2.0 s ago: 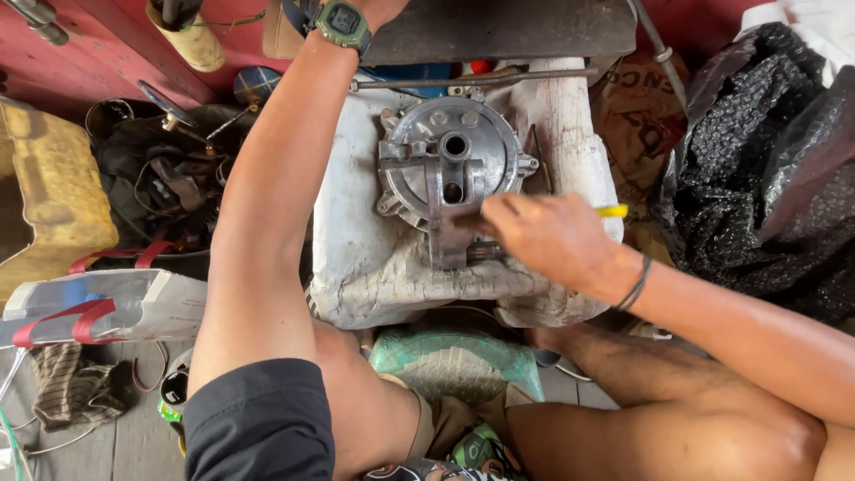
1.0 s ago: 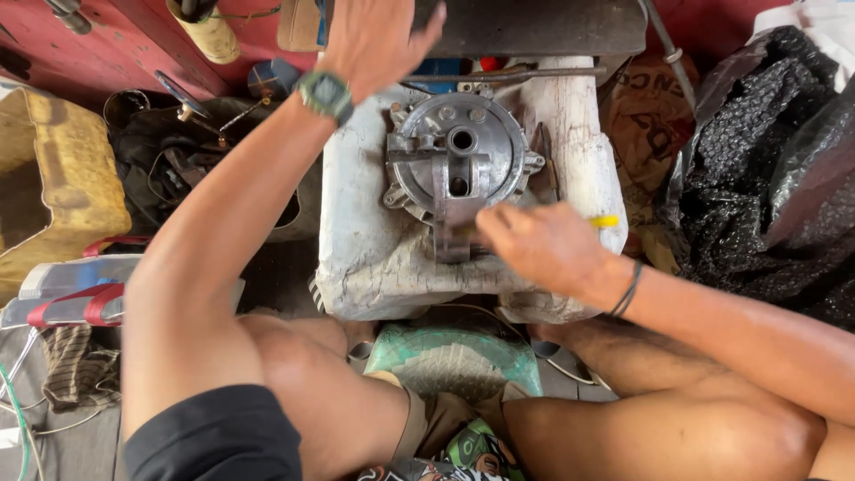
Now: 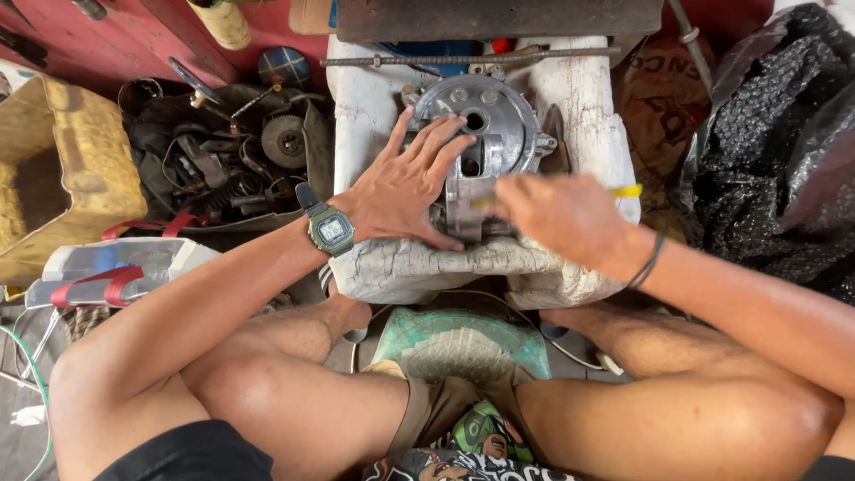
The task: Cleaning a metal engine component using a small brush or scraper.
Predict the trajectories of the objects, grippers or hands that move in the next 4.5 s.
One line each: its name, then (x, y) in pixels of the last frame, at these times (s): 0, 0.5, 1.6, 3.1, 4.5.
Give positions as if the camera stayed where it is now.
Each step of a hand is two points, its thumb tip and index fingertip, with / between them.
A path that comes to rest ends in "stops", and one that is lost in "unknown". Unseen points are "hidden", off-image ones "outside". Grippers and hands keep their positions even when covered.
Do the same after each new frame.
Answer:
small yellow-handled wire brush: (556, 196) (543, 205) (548, 216) (567, 194) (581, 173)
left hand: (461, 249)/(470, 133) (458, 247)/(471, 139) (446, 243)/(477, 145) (445, 242)/(483, 143) (454, 241)/(476, 131)
right hand: (495, 215)/(517, 194) (486, 219)/(501, 190) (496, 218)/(515, 211) (496, 199)/(528, 196) (502, 180)/(552, 180)

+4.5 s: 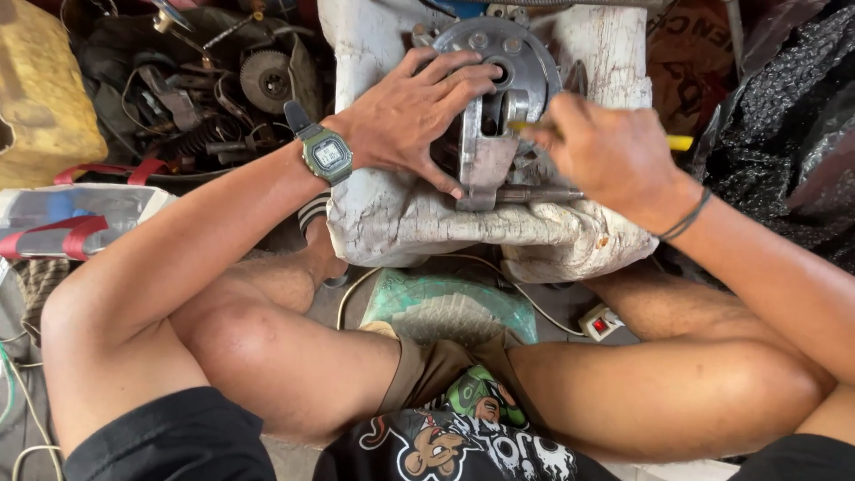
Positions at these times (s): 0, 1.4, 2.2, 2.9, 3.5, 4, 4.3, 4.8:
small yellow-handled wire brush: (600, 135) (573, 173) (593, 145) (565, 178) (566, 180) (598, 129) (599, 93) (597, 77)
right hand: (515, 139)/(568, 141) (504, 163)/(539, 162) (517, 148)/(558, 149) (500, 163)/(532, 165) (499, 174)/(533, 166) (527, 138)/(561, 133) (517, 135)/(546, 124) (517, 133)/(559, 101)

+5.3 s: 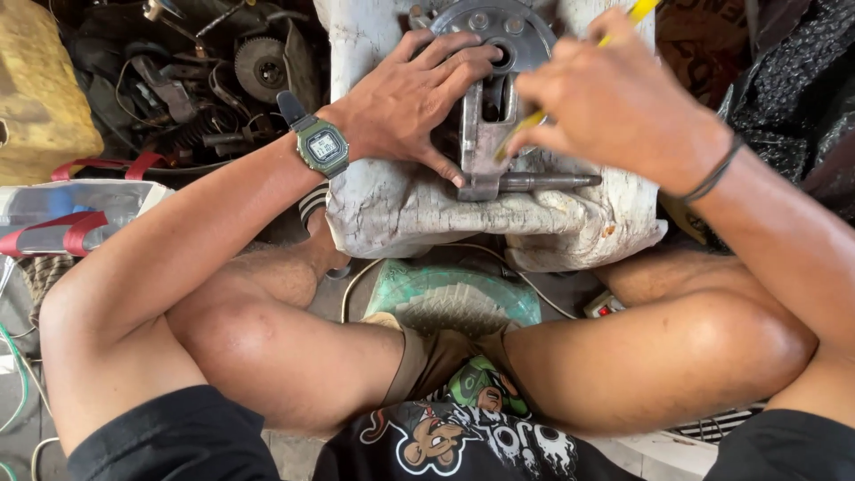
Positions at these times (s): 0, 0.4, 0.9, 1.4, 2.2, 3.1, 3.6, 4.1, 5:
small yellow-handled wire brush: (577, 77) (600, 57) (553, 105) (576, 87) (577, 57) (594, 93) (591, 80) (586, 76) (558, 122)
left hand: (462, 191)/(486, 69) (463, 192)/(484, 69) (457, 188)/(484, 67) (454, 187)/(480, 68) (454, 190)/(474, 72) (429, 107)/(420, 27) (416, 90)/(414, 53) (414, 84)/(410, 48) (414, 83)/(404, 41)
right hand: (515, 140)/(550, 101) (525, 124)/(575, 71) (502, 168)/(546, 121) (509, 150)/(550, 109) (505, 136)/(551, 93) (516, 150)/(566, 117) (513, 142)/(563, 114) (504, 140)/(565, 110) (499, 155)/(550, 125)

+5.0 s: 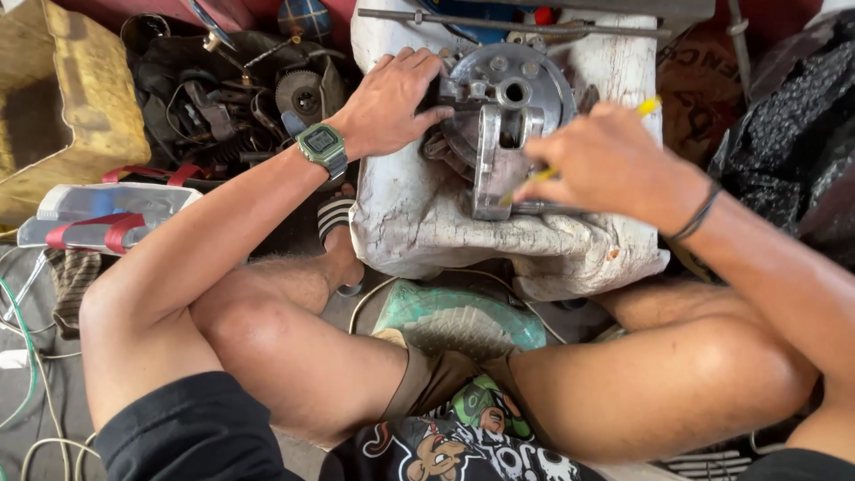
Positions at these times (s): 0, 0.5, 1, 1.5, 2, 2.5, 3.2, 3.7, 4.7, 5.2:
small yellow-handled wire brush: (580, 152) (597, 125) (601, 109) (589, 122) (580, 133) (574, 158) (615, 132) (608, 140) (583, 176) (625, 146)
left hand: (445, 110)/(438, 72) (446, 111)/(441, 57) (443, 111)/(440, 60) (441, 115)/(438, 69) (443, 113)/(440, 65) (445, 111)/(441, 60) (445, 100)/(443, 53) (443, 110)/(442, 58) stops
right hand: (522, 180)/(572, 155) (525, 172)/(569, 143) (524, 165)/(574, 133) (518, 177)/(567, 149) (516, 179)/(560, 155) (517, 187)/(562, 165) (534, 161)/(583, 142) (528, 168)/(587, 158) (520, 189)/(563, 170) (602, 162)/(607, 144)

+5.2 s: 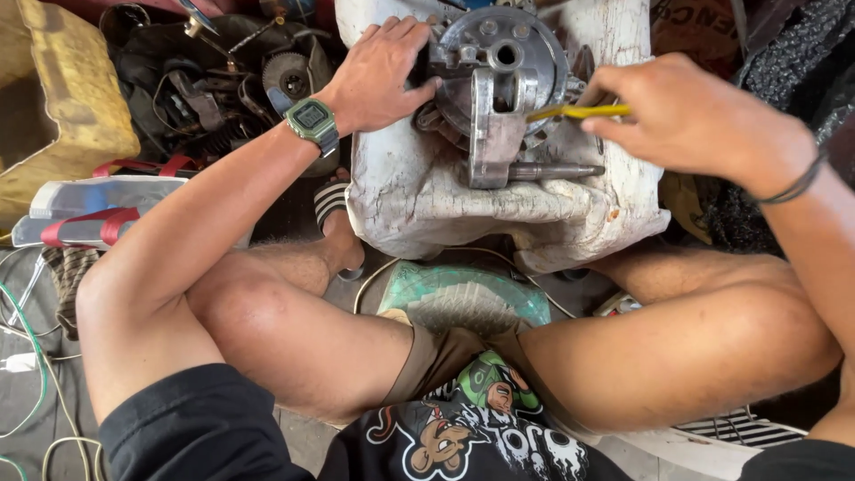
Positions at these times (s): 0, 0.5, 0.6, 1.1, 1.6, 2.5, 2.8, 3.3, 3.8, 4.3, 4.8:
small yellow-handled wire brush: (617, 110) (684, 51) (698, 39) (604, 101) (609, 77) (553, 90) (543, 101) (549, 83) (589, 32) (559, 68) (547, 98)
left hand: (432, 83)/(427, 33) (430, 84)/(422, 41) (439, 90)/(422, 39) (463, 132)/(434, 44) (484, 229)/(452, 174) (489, 209)/(435, 157) (488, 193)/(428, 152) (500, 187)/(441, 175) (506, 188)/(445, 163) stops

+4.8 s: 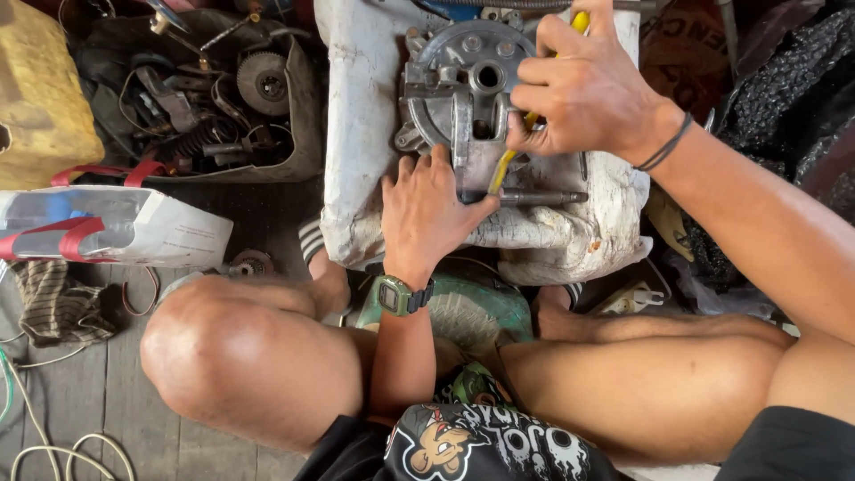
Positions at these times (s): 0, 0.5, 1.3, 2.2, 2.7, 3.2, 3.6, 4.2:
small yellow-handled wire brush: (537, 106) (551, 68) (567, 24) (572, 45) (546, 105) (555, 83) (528, 119) (506, 103)
right hand: (502, 92)/(545, 89) (533, 52)/(569, 67) (532, 32)/(572, 48) (541, 42)/(571, 54) (510, 94)/(555, 97) (512, 77)/(571, 84) (490, 108)/(536, 109) (467, 104)/(516, 101)

